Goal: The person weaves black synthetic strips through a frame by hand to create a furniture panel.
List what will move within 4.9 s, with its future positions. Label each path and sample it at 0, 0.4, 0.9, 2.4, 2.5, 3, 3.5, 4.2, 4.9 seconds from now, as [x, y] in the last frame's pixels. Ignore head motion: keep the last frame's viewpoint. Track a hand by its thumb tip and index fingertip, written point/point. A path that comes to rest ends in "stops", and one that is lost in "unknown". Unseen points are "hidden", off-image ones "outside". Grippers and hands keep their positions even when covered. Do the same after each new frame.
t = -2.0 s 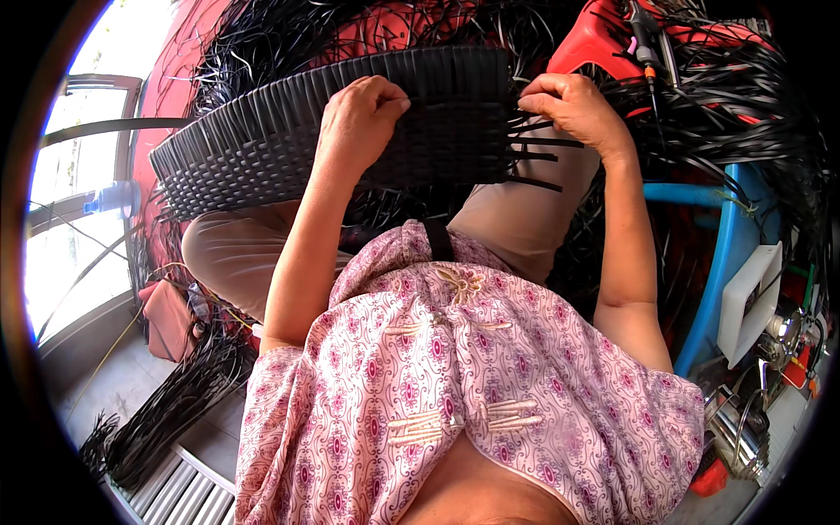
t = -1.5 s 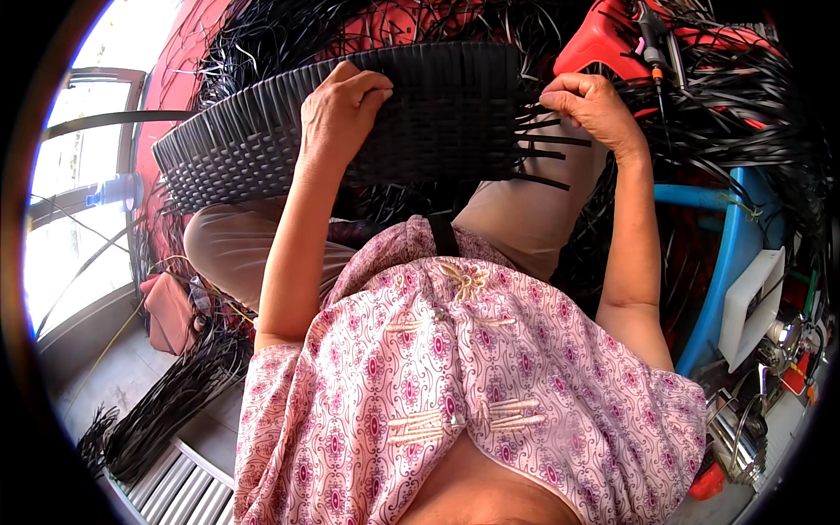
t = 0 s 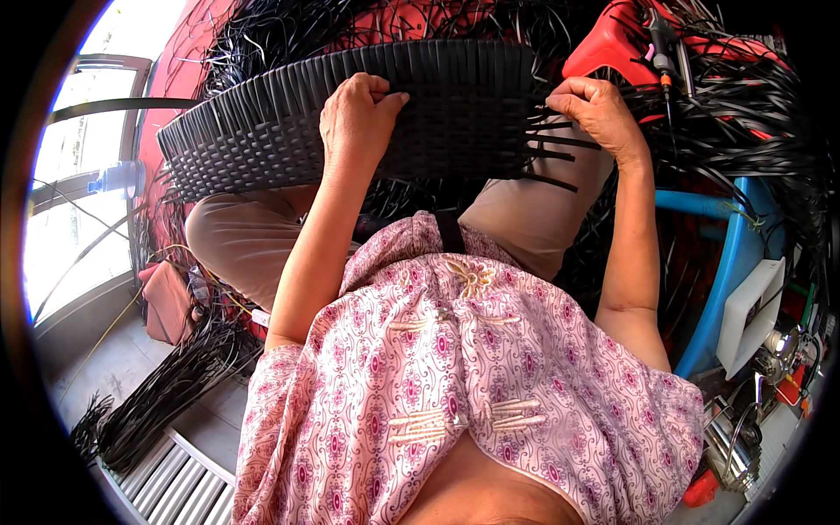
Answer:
long black synthetic weaving strip: [411, 96] [407, 92] [409, 91] [399, 90] [398, 90] [370, 88] [290, 102] [373, 84] [369, 83]
left hand: [402, 97]/[380, 90] [400, 89]/[381, 88] [399, 89]/[382, 81] [391, 87]/[381, 83] [388, 85]/[380, 84] [358, 83]/[358, 83] [276, 114]/[279, 107] [372, 84]/[358, 80] [360, 85]/[352, 74]
right hand: [552, 102]/[554, 105] [551, 101]/[554, 106] [550, 102]/[554, 108] [542, 98]/[547, 101] [541, 98]/[547, 100] [524, 102]/[536, 100] [319, 91]/[320, 70] [390, 86]/[402, 87] [376, 82]/[388, 82]

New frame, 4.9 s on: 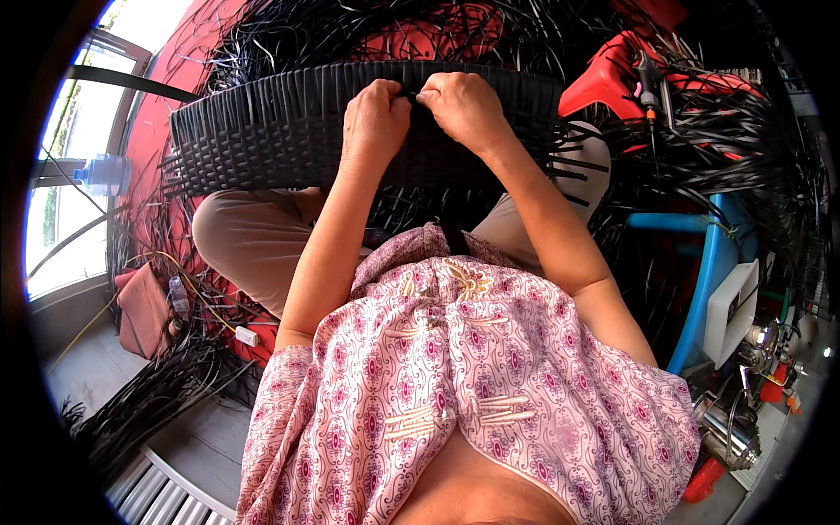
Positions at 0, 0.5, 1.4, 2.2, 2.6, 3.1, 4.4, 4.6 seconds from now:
long black synthetic weaving strip: [409, 96] [408, 98] [394, 102] [356, 83] [376, 90] [374, 91] [365, 94] [342, 88]
left hand: [401, 96]/[392, 85] [404, 99]/[391, 91] [381, 97]/[374, 98] [349, 82]/[346, 80] [379, 92]/[360, 78] [365, 91]/[353, 78] [360, 90]/[352, 77] [331, 89]/[325, 79]
right hand: [419, 96]/[427, 98] [417, 95]/[426, 96] [418, 116]/[422, 93] [362, 88]/[364, 83] [386, 89]/[394, 82] [384, 90]/[390, 91] [374, 97]/[383, 88] [375, 91]/[385, 69]

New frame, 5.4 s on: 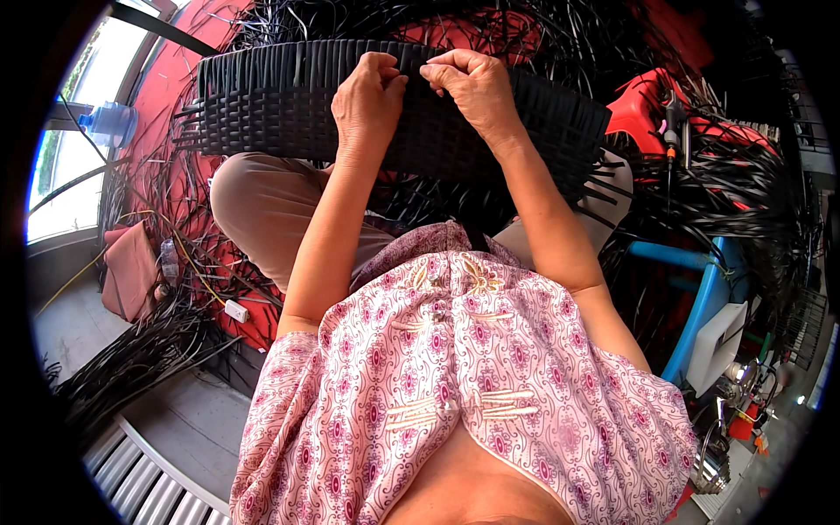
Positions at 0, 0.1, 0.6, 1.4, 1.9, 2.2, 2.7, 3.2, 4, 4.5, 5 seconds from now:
long black synthetic weaving strip: [412, 72] [411, 76] [407, 78] [405, 77] [355, 66] [334, 54] [369, 52] [373, 69] [373, 70] [364, 75] [297, 52]
left hand: [403, 79]/[389, 65] [405, 80]/[391, 64] [399, 76]/[389, 62] [399, 78]/[383, 54] [342, 62]/[335, 52] [312, 53]/[304, 42] [357, 63]/[348, 49] [367, 72]/[353, 55] [364, 73]/[357, 53] [356, 72]/[355, 59] [265, 54]/[269, 50]
right hand: [424, 70]/[424, 71] [423, 76]/[424, 78] [418, 79]/[425, 79] [417, 75]/[422, 73] [410, 89]/[418, 66] [366, 62]/[368, 36] [383, 48]/[383, 49] [386, 65]/[390, 67] [386, 68]/[392, 69] [376, 80]/[383, 56] [352, 59]/[344, 39]

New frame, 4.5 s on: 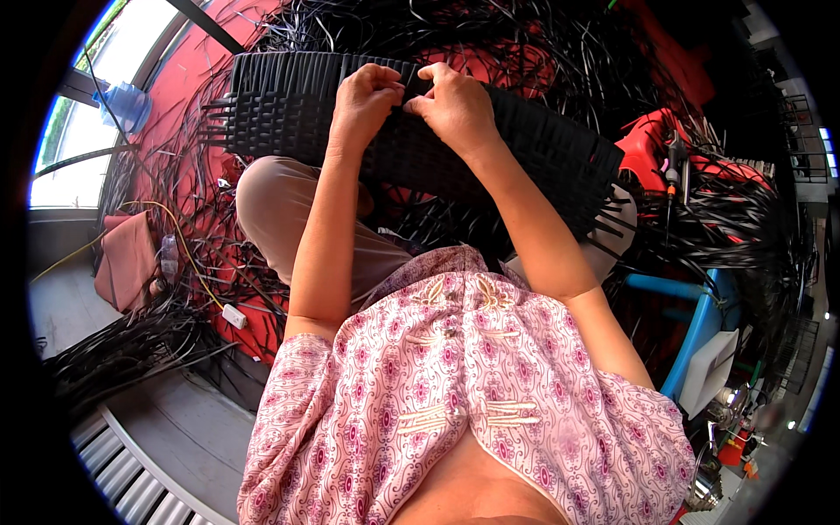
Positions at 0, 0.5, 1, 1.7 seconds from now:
long black synthetic weaving strip: [404, 96] [348, 62] [366, 62] [382, 75]
left hand: [396, 92]/[396, 79] [316, 59]/[320, 55] [349, 61]/[345, 53] [372, 80]/[361, 66]
right hand: [416, 102]/[425, 80] [399, 79]/[395, 58] [386, 60]/[384, 63] [393, 73]/[398, 76]

